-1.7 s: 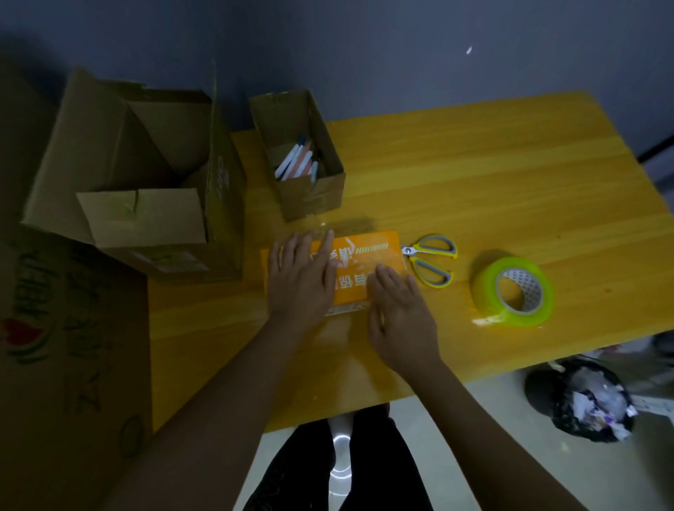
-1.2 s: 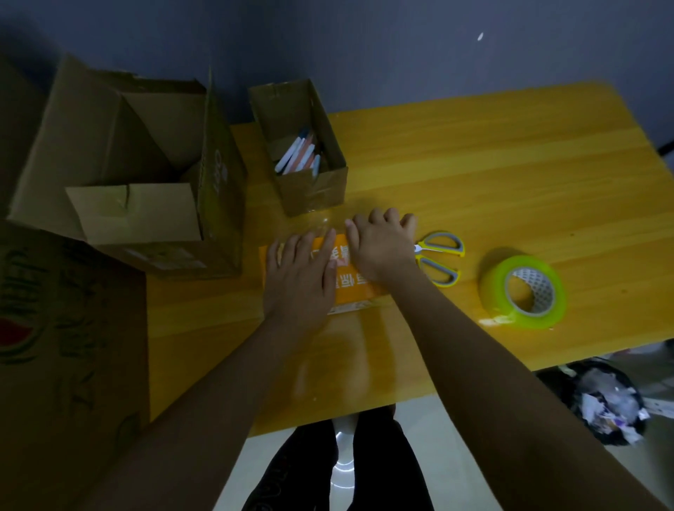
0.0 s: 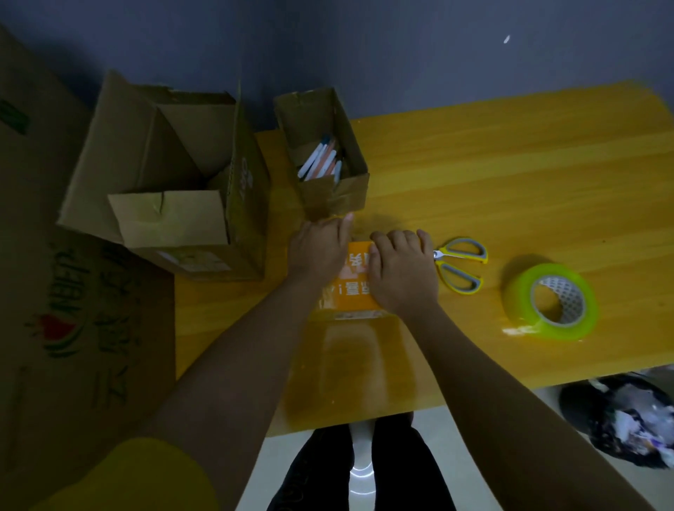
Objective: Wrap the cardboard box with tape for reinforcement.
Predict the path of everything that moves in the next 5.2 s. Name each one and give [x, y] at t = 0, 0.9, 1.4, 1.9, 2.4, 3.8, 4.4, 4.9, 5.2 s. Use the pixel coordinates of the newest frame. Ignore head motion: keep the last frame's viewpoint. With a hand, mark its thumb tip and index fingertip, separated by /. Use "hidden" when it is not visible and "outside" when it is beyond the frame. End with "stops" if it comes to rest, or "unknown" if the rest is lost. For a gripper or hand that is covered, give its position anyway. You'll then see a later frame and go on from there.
orange printed box: [360, 277] [364, 277] [357, 263] [360, 280] [372, 282] [359, 280] [369, 281] [361, 283] [367, 286]
left hand: [346, 214]/[338, 238] [332, 269]/[318, 235] [301, 281]/[276, 245] [304, 287]/[288, 256] [305, 291]/[294, 255] [321, 278]/[318, 235] [337, 263]/[329, 234] [339, 266]/[329, 237] [342, 267]/[335, 239]
right hand: [376, 246]/[379, 242] [404, 268]/[414, 231] [412, 282]/[431, 249] [352, 301]/[343, 261] [311, 278]/[314, 249] [371, 282]/[378, 245] [392, 330]/[411, 299] [372, 249]/[401, 220] [366, 319]/[392, 279]

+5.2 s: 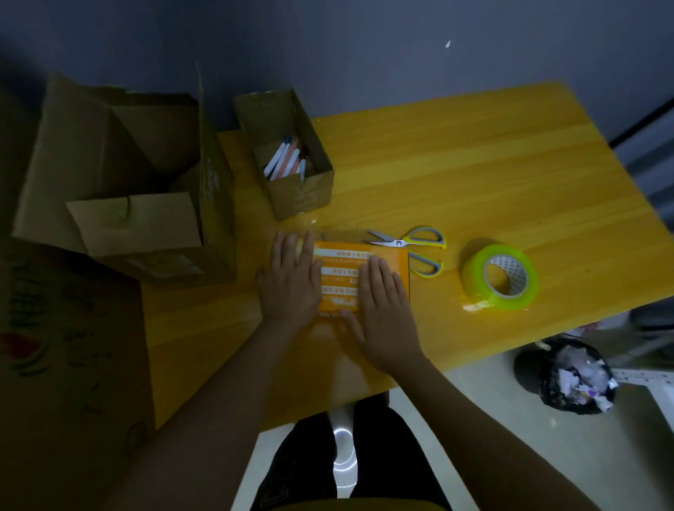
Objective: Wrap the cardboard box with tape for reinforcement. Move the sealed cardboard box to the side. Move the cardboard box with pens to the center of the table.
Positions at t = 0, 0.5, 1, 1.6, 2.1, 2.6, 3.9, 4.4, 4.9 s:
orange printed box: [339, 278] [338, 276] [410, 171] [374, 108] [375, 114] [381, 112] stops
small cardboard box with pens: [286, 156] [286, 156] [286, 156] [286, 156] [286, 156] [287, 151] [309, 316] [311, 306] [303, 297]
left hand: [315, 261]/[306, 235] [303, 268]/[279, 264] [365, 140]/[327, 129] [370, 73]/[330, 70] [355, 87]/[346, 79] [265, 119]/[269, 117] [295, 389]/[305, 360] [308, 376]/[308, 376] [289, 357]/[295, 359]
right hand: [343, 307]/[363, 268] [378, 289]/[382, 288] [497, 141]/[484, 148] [429, 70]/[427, 70] [395, 82]/[401, 53] [304, 144]/[320, 142] [358, 389]/[341, 350] [337, 376]/[336, 379] [311, 350]/[318, 353]

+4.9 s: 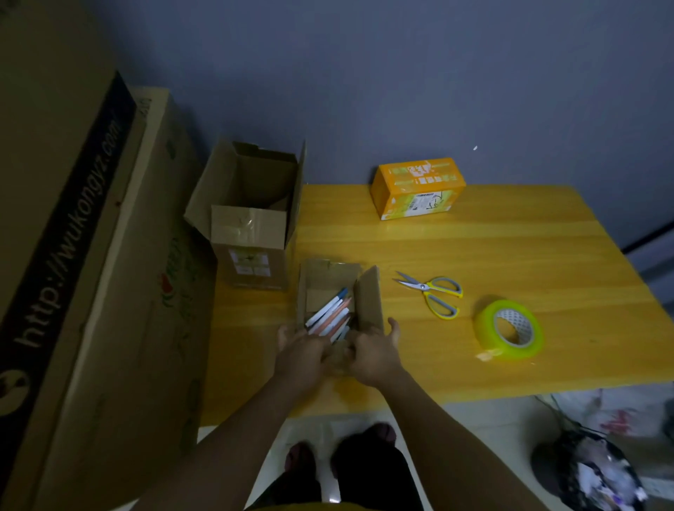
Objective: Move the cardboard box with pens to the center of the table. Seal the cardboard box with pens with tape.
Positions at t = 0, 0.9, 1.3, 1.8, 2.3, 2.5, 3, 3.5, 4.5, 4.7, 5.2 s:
small cardboard box with pens: [338, 314] [334, 316] [337, 329] [334, 339] [334, 341] [335, 341] [337, 340] [336, 339] [338, 330] stops
left hand: [326, 349]/[329, 355] [342, 326]/[346, 328] [316, 268]/[315, 251] [318, 272]/[320, 277] [319, 268]/[316, 274] [320, 270]/[319, 279] [321, 270]/[323, 280] [323, 268]/[319, 283] [316, 317]/[316, 299] [326, 330]/[328, 297] [318, 336]/[318, 306]
right hand: [344, 346]/[348, 351] [352, 347]/[347, 344] [342, 274]/[333, 260] [328, 267]/[329, 274] [329, 263]/[328, 269] [329, 267]/[330, 273] [333, 269]/[333, 277] [328, 268]/[333, 279] [346, 316]/[339, 302] [355, 366]/[346, 348] [339, 369]/[335, 332]

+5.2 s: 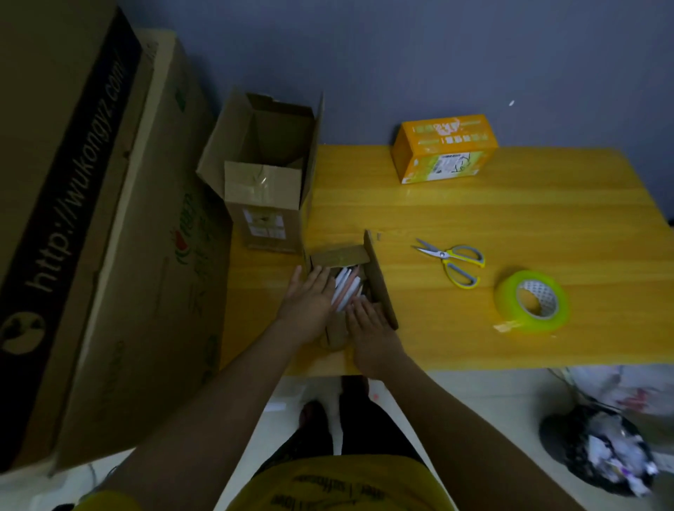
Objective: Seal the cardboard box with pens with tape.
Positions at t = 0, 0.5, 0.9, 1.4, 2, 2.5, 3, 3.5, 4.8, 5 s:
yellow-green tape roll: [533, 300] [533, 300] [535, 298] [526, 301] [529, 302] [525, 302] [535, 293] [587, 251] [662, 255] [650, 253]
strip of clear tape: hidden hidden hidden hidden hidden hidden hidden hidden [623, 232] [600, 244]
left hand: [332, 300]/[333, 270] [395, 267]/[401, 260] [487, 279]/[491, 271] [517, 297]/[513, 278] [529, 293]/[519, 265] [520, 297]/[496, 282] [515, 307]/[516, 304] [556, 238]/[571, 236] [609, 203]/[611, 207] [585, 223]/[586, 227]
right hand: [352, 333]/[349, 297] [452, 321]/[441, 295] [530, 317]/[525, 291] [535, 343]/[530, 319] [558, 296]/[561, 280] [563, 308]/[559, 298] [535, 315]/[522, 293] [593, 248]/[586, 249] [661, 246]/[663, 252] [626, 257]/[645, 250]

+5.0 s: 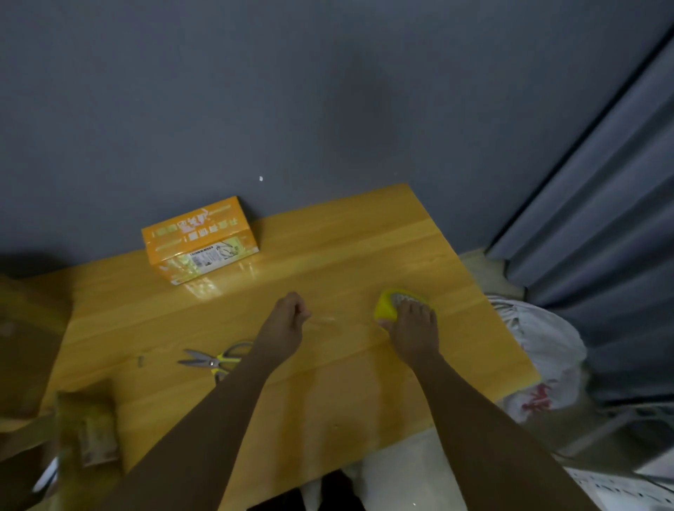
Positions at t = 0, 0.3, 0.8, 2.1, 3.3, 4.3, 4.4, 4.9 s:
yellow-green tape roll: [400, 309] [406, 323] [403, 328] stops
yellow-handled scissors: [219, 362] [219, 362] [219, 362] [267, 323] [356, 327] [373, 377] [375, 381] [371, 375]
strip of clear tape: [339, 319] [341, 343] [323, 367] hidden hidden [331, 350] [331, 351] [318, 343]
left hand: [304, 309]/[300, 316] [305, 341]/[302, 342] [300, 372]/[304, 370] [229, 357]/[237, 358] [298, 363]/[300, 362] [300, 350]/[299, 350] [304, 349]/[303, 353] [294, 336]/[291, 344]
right hand: [377, 320]/[404, 301] [372, 347]/[399, 322] [341, 356]/[352, 332] [262, 330]/[277, 312] [360, 309]/[353, 296] [377, 383]/[386, 391] [376, 388]/[385, 392] [344, 336]/[343, 334]

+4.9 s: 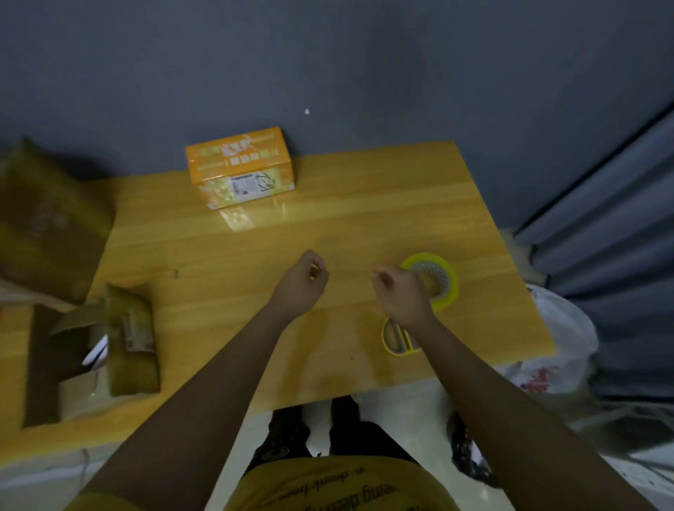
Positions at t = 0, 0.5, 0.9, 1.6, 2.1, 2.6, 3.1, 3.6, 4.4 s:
small cardboard box with pens: [95, 353] [95, 353] [95, 353] [95, 353] [95, 353] [104, 356] [122, 354] [123, 354] [132, 355]
strip of clear tape: [349, 276] [191, 299] [2, 381] outside [29, 308] [61, 312] [91, 312] [76, 316] [83, 314]
left hand: [327, 266]/[324, 272] [169, 293]/[163, 301] outside outside outside/[9, 318] [50, 322]/[59, 304] [79, 331]/[63, 312] [75, 328]/[65, 318] [68, 334]/[61, 324]
right hand: [375, 274]/[373, 273] [212, 305]/[195, 266] [11, 359]/[12, 351] [7, 328]/[9, 303] [60, 263]/[50, 271] [61, 300]/[65, 299] [104, 297]/[108, 295] [86, 302]/[80, 303] [99, 305]/[107, 306]

